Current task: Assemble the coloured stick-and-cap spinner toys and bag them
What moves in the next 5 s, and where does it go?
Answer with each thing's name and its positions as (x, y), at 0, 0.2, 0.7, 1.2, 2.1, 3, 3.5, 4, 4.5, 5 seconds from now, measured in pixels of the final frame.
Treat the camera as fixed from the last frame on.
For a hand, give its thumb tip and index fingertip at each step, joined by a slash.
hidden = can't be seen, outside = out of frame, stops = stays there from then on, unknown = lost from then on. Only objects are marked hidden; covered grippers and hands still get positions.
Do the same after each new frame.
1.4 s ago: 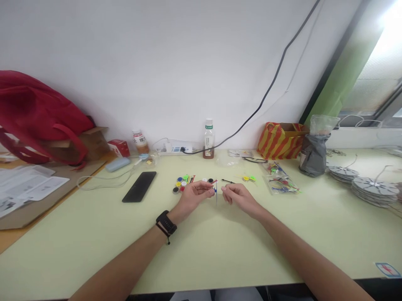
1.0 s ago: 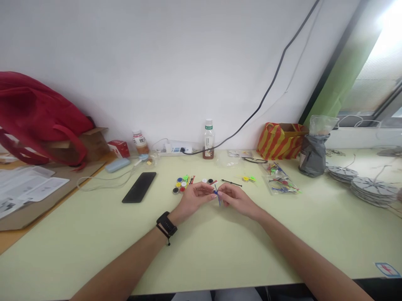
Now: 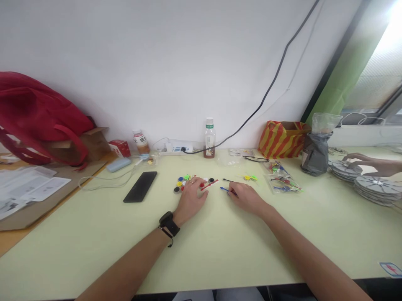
blue spinner toy: (227, 191) (233, 193) (251, 183) (255, 183) stops
red pointer stick: (210, 184) (210, 184) (210, 186) (210, 188) (216, 184) (217, 191) (223, 191) (218, 191) stops
red round cap: (202, 186) (202, 187) (203, 190) (202, 192) (202, 184) (216, 191) (219, 194) (216, 189) stops
left hand: (206, 191)/(208, 184) (206, 193)/(208, 185) (205, 191)/(208, 190) (205, 192)/(206, 194) (208, 185)/(209, 180) (218, 195)/(219, 190) (221, 200)/(222, 195) (217, 192)/(216, 186) stops
right hand: (232, 193)/(232, 196) (238, 194)/(239, 195) (255, 185)/(252, 187) (235, 190)/(233, 191) (225, 183)/(223, 186) (223, 189)/(220, 190) (224, 186)/(221, 186) (226, 188)/(223, 174) (226, 185)/(223, 192) (221, 193)/(220, 186)

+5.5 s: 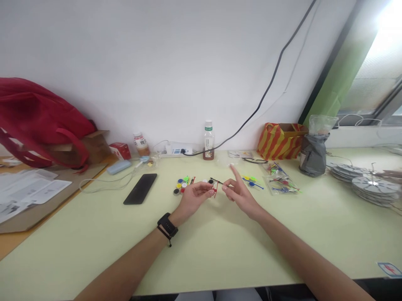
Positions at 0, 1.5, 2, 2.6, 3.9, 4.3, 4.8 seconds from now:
red pointer stick: (216, 190) (215, 191) (217, 190) (216, 190) (239, 190) (243, 182) hidden
white pointer stick: hidden hidden hidden hidden hidden (214, 196) (234, 183)
left hand: (216, 193)/(214, 188) (214, 191)/(212, 186) (216, 193)/(214, 187) (215, 192)/(214, 187) (210, 198)/(216, 198) (207, 196)/(213, 194) (196, 184)/(202, 182)
right hand: (225, 188)/(223, 185) (227, 181)/(233, 195) (219, 193)/(217, 185) (221, 190)/(220, 187) (242, 192)/(245, 195) (247, 185)/(246, 188) (239, 183)/(239, 180)

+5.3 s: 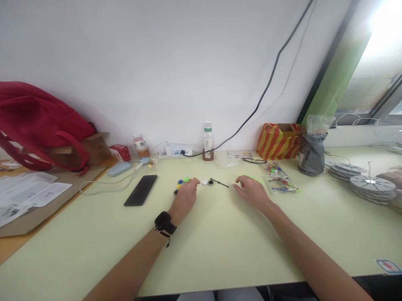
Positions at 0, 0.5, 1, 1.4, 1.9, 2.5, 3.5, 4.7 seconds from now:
white pointer stick: (234, 185) (235, 185) (235, 186) (225, 191) (218, 196) (218, 199) (216, 202) (214, 202)
white round cap: (205, 182) (205, 182) (204, 184) (219, 199) (219, 199) (218, 202) stops
left hand: (194, 186)/(201, 185) (194, 188)/(201, 188) (195, 193)/(201, 194) (206, 201)/(212, 202) (212, 196)/(213, 194) (211, 201)/(220, 202) (202, 190)/(211, 188) (212, 190)/(217, 190)
right hand: (237, 186)/(237, 185) (237, 187)/(237, 186) (237, 187)/(237, 186) (228, 193)/(225, 193) (223, 196)/(223, 199) (225, 202)/(224, 202) (227, 190)/(231, 199) (222, 203)/(217, 202)

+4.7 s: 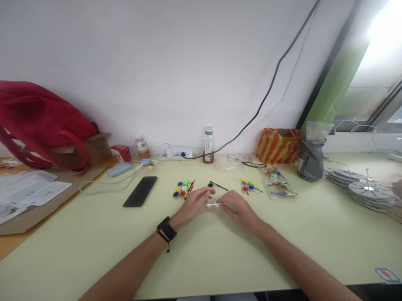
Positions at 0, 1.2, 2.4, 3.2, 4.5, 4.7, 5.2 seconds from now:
white pointer stick: (214, 205) (223, 210) (239, 186) hidden (244, 187) stops
white round cap: (217, 205) (220, 203) (241, 188) hidden (242, 188) stops
black pointer stick: (219, 186) (219, 186) (219, 186) (225, 196) (221, 204) (224, 205) (225, 206)
black round cap: (210, 185) (210, 185) (215, 202) (214, 203) (219, 204) (221, 205) (222, 207)
left hand: (212, 193)/(217, 193) (220, 207)/(218, 202) (217, 207)/(222, 199) (218, 207)/(217, 202) (221, 209)/(222, 204) (222, 210)/(223, 206) (225, 214)/(225, 212)
right hand: (222, 206)/(216, 205) (222, 203)/(222, 205) (244, 190)/(242, 194) (235, 197)/(235, 200) (228, 201)/(227, 203) (229, 199)/(226, 197) (228, 198)/(226, 198)

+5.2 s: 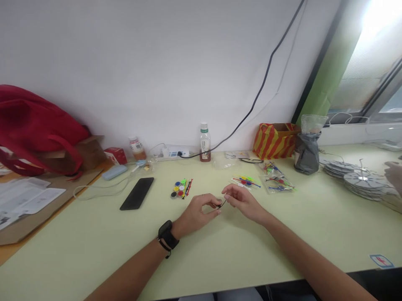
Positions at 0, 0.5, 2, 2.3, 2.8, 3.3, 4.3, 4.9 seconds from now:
red pointer stick: (243, 181) hidden hidden hidden hidden (225, 193) (216, 201) (216, 201)
white pointer stick: (240, 183) hidden hidden hidden (236, 183) (223, 195) (213, 204) (213, 204)
black pointer stick: (222, 204) (219, 199) (237, 176) (229, 197) (231, 198) (228, 197) (219, 205) (219, 205)
black round cap: (219, 206) (218, 198) (238, 178) (231, 198) (221, 207) stops
yellow and green spinner toys: (246, 178) (246, 178) (246, 178) (246, 178) (233, 184) (221, 190) (217, 197) (217, 197)
small clear plastic bag: (223, 162) (223, 162) (223, 162) (223, 162) (223, 162) (223, 162) (223, 162) (230, 151)
left hand: (223, 212)/(222, 210) (219, 202)/(219, 197) (212, 196)/(214, 194) (212, 197)/(214, 194) (213, 200)/(216, 197) (216, 209)/(218, 192) (211, 191)/(214, 184) (205, 162)/(205, 154)
right hand: (225, 196)/(224, 196) (229, 193)/(225, 183) (240, 184)/(239, 186) (230, 197)/(230, 201) (239, 185)/(236, 180) (230, 200)/(222, 192) (225, 181)/(221, 177) (232, 144)/(234, 144)

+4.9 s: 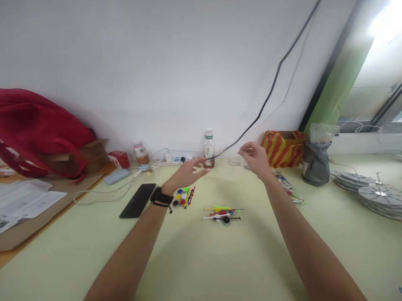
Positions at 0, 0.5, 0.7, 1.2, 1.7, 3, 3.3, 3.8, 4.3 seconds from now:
small clear plastic bag: (237, 160) (224, 170) (224, 170) (208, 172) (213, 173) (214, 172) (211, 176) (214, 187) (217, 189)
left hand: (210, 171)/(210, 162) (216, 166)/(221, 173) (218, 172)/(219, 175) (204, 163)/(203, 163) (208, 184)/(207, 182) (217, 170)/(225, 165) (220, 178)/(229, 170) (224, 188)/(236, 180) (228, 190)/(240, 184)
right hand: (239, 152)/(241, 152) (230, 154)/(233, 155) (229, 154)/(232, 153) (217, 176)/(217, 172) (222, 168)/(222, 165) (219, 172)/(217, 172) (222, 194)/(214, 186) (232, 230)/(204, 203) (229, 238)/(199, 211)

